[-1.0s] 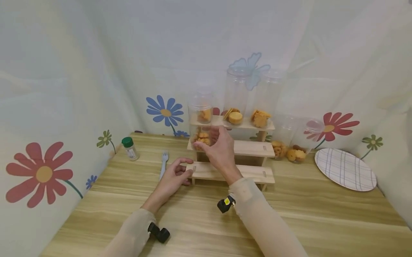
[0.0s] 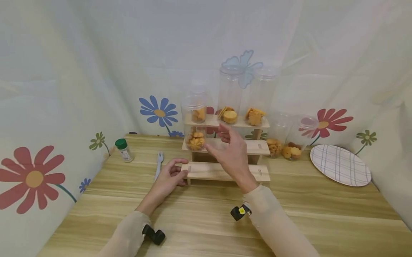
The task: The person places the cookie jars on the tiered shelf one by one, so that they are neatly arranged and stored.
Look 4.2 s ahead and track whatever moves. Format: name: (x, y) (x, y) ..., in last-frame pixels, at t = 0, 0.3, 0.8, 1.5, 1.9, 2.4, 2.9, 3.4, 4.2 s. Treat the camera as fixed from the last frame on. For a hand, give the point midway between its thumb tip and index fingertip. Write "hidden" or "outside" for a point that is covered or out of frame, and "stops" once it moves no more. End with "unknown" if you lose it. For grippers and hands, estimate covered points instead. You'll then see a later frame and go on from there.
right hand: (208, 134) (223, 130) (263, 119) (311, 118) (309, 126) (299, 131) (296, 134) (292, 138) (299, 132)

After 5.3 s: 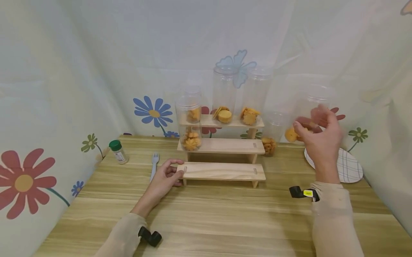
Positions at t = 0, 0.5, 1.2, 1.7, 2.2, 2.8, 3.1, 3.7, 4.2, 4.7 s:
clear plastic cookie jar: (308, 117) (280, 116) (226, 125) (222, 128) stops
right hand: (300, 114) (272, 113) (223, 124) (218, 126) (219, 126) (219, 127) (219, 127) (230, 119) (264, 106) (280, 114)

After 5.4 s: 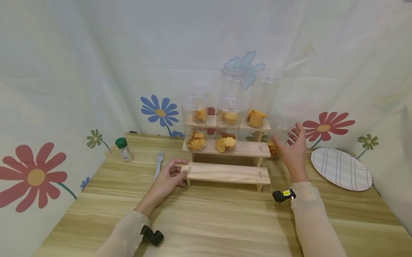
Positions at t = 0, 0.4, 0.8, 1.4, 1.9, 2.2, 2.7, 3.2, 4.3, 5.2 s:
clear plastic cookie jar: (279, 137) (279, 137) (278, 136) (281, 136) (290, 131) (300, 125) (300, 115) (275, 122) (259, 131) (260, 131)
right hand: (279, 128) (275, 134) (274, 136) (275, 135) (285, 129) (294, 120) (290, 114) (267, 119) (255, 127) (255, 134)

